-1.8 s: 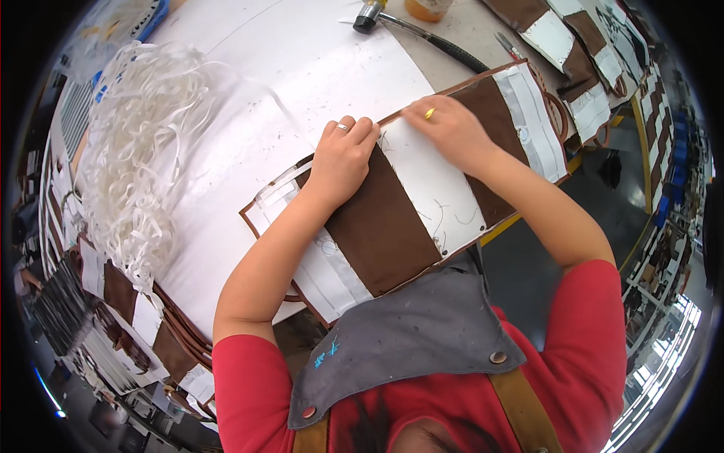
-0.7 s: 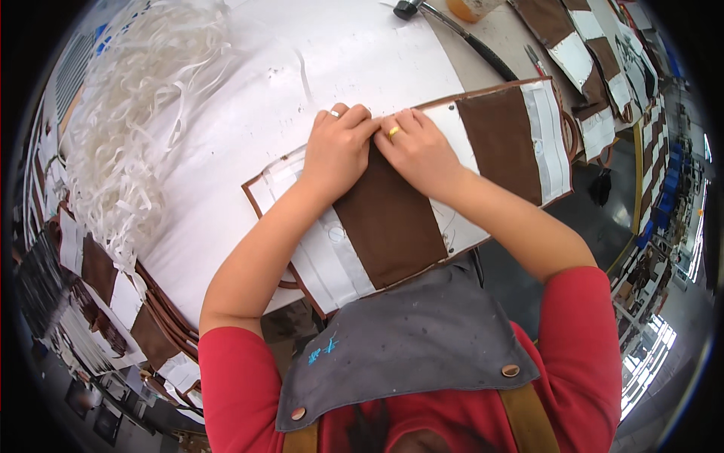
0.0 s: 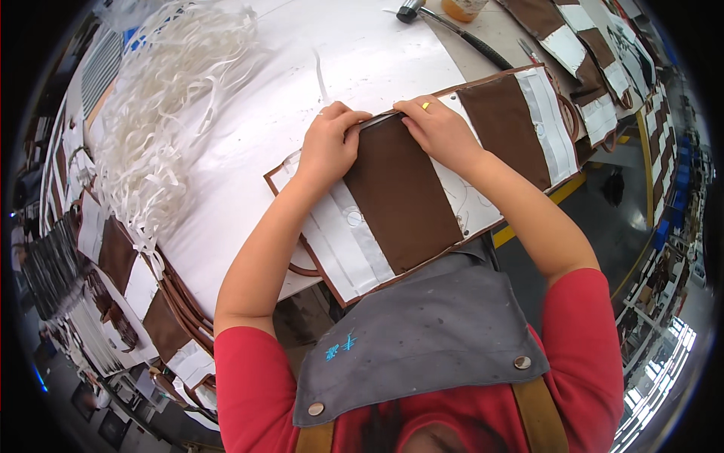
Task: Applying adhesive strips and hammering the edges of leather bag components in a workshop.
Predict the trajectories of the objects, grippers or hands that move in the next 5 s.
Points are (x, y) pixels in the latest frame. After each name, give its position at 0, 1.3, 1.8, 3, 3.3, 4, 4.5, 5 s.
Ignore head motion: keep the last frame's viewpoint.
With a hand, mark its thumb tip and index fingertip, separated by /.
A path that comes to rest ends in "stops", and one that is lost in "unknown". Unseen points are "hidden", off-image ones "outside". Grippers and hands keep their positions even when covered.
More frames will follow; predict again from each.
left hand: (353, 127)/(365, 117) (361, 125)/(365, 113) (340, 142)/(353, 130) (326, 142)/(332, 137) (327, 150)/(336, 142) (345, 128)/(343, 127) (344, 139)/(353, 130) (341, 144)/(350, 133)
right hand: (407, 121)/(398, 107) (405, 117)/(394, 102) (406, 136)/(383, 120) (373, 139)/(355, 127) (380, 134)/(360, 128) (378, 127)/(369, 119) (379, 131)/(367, 121) (397, 121)/(382, 113)

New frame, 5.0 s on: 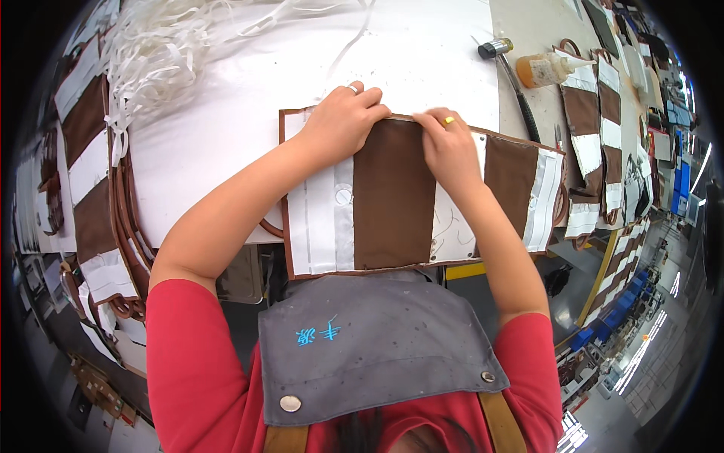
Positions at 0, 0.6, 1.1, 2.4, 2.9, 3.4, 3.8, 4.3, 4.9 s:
brown leather bag panel with white lining: (443, 198) (443, 197) (442, 196) (441, 193) (440, 192) (433, 191) (432, 191) (429, 190) (426, 189)
left hand: (365, 122)/(379, 117) (351, 106)/(347, 109) (337, 114)/(349, 112) (317, 113)/(323, 108) (313, 122)/(324, 119) (315, 122)/(332, 117) (307, 133)/(326, 121) (307, 158)/(317, 134) (308, 161)/(312, 136)
right hand: (426, 131)/(420, 117) (383, 131)/(368, 117) (387, 130)/(372, 113) (358, 116)/(345, 104) (361, 124)/(344, 120) (369, 118)/(355, 107) (409, 129)/(395, 120) (342, 124)/(329, 117) (343, 125)/(320, 120)

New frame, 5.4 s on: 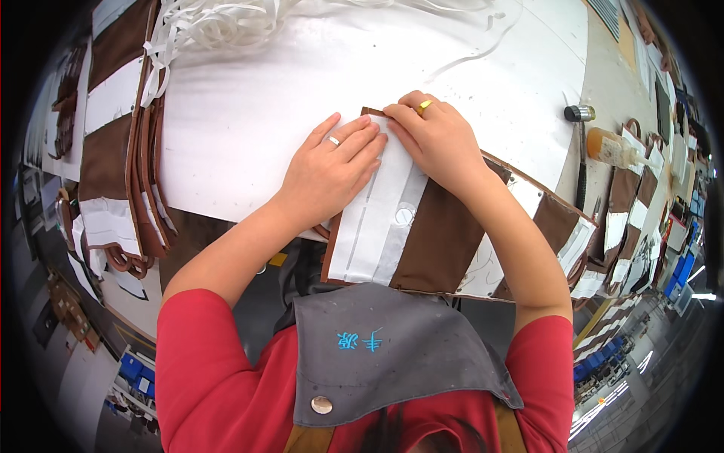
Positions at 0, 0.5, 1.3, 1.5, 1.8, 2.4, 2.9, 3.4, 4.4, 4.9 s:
left hand: (371, 161)/(381, 137) (374, 159)/(381, 139) (373, 161)/(379, 141) (372, 159)/(378, 139) (374, 157)/(385, 126) (375, 151)/(381, 121) (389, 157)/(395, 122) (393, 161)/(405, 126) (399, 156)/(412, 126) (383, 143)/(407, 124)
right hand: (404, 128)/(392, 113) (405, 109)/(406, 101) (401, 129)/(388, 118) (402, 130)/(389, 119) (424, 132)/(414, 116) (421, 142)/(405, 123) (436, 130)/(429, 118) (430, 128)/(421, 121) (440, 141)/(427, 128) (471, 158)/(456, 147)

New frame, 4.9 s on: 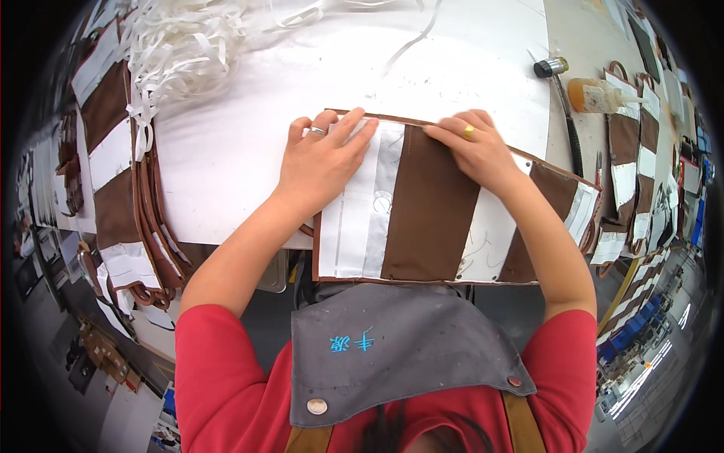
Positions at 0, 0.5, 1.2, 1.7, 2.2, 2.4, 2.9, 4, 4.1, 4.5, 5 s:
brown leather bag panel with white lining: (475, 213) (476, 208) (473, 209) (473, 214) (472, 215) (473, 217) (473, 212) (473, 211) (475, 212) (472, 214) (432, 190)
black-handled hammer: (566, 110) (562, 101) (461, 88) (414, 132) (411, 100) (381, 122) (449, 84) (550, 177) (567, 185) (555, 176) (598, 158)
left hand: (356, 147)/(373, 123) (388, 163)/(399, 130) (371, 168)/(376, 136) (373, 167)/(379, 135) (372, 167)/(378, 134) (371, 165)/(378, 134) (366, 165)/(374, 135) (431, 158)/(441, 139) (461, 169)/(474, 149) (472, 174)/(487, 155) (407, 140)/(428, 124)
right hand: (447, 140)/(428, 133) (564, 127)/(572, 117) (496, 128)/(478, 86) (452, 163)/(425, 129) (437, 147)/(419, 102) (423, 153)/(391, 120) (465, 129)/(454, 85) (538, 216)/(551, 187) (556, 217)/(570, 188) (539, 211)/(561, 185) (588, 185)/(602, 169)

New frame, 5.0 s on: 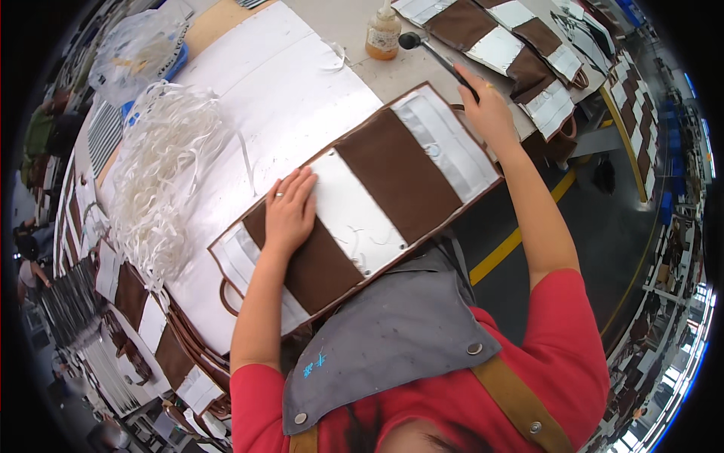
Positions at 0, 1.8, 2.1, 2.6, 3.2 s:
brown leather bag panel with white lining: (356, 213) (319, 243) (289, 214) (294, 205) (296, 204)
left hand: (310, 197)/(313, 176) (243, 330)/(222, 338) (228, 339)/(223, 336) stops
right hand: (462, 87)/(457, 64) (399, 81)/(395, 75) (393, 24)/(384, 18) (398, 26)/(391, 19) (403, 30)/(397, 25)

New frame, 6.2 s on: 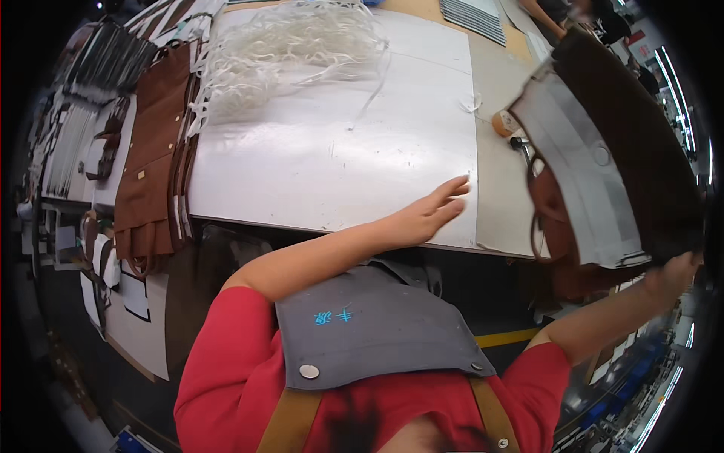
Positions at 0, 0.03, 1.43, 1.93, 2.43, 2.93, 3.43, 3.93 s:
brown leather bag panel with white lining: (617, 164) (616, 163) (390, 209) (401, 209) stops
tangled pile of white strips: (288, 54) (288, 54) (288, 54) (288, 54) (288, 54) (313, 54) (313, 55) (311, 42)
left hand: (455, 205)/(461, 190) (474, 197)/(480, 180) (308, 183)/(315, 160) (331, 115)/(337, 109) (339, 57)/(343, 47) (339, 51)/(342, 27) (345, 46)/(343, 29) (335, 49)/(324, 32)
right hand: (690, 265)/(689, 245) (698, 260)/(698, 237) (530, 238)/(533, 240) (496, 126)/(495, 115) (488, 83)/(484, 71) (423, 75)/(418, 83) (411, 55)/(415, 52) (434, 41)/(431, 45)

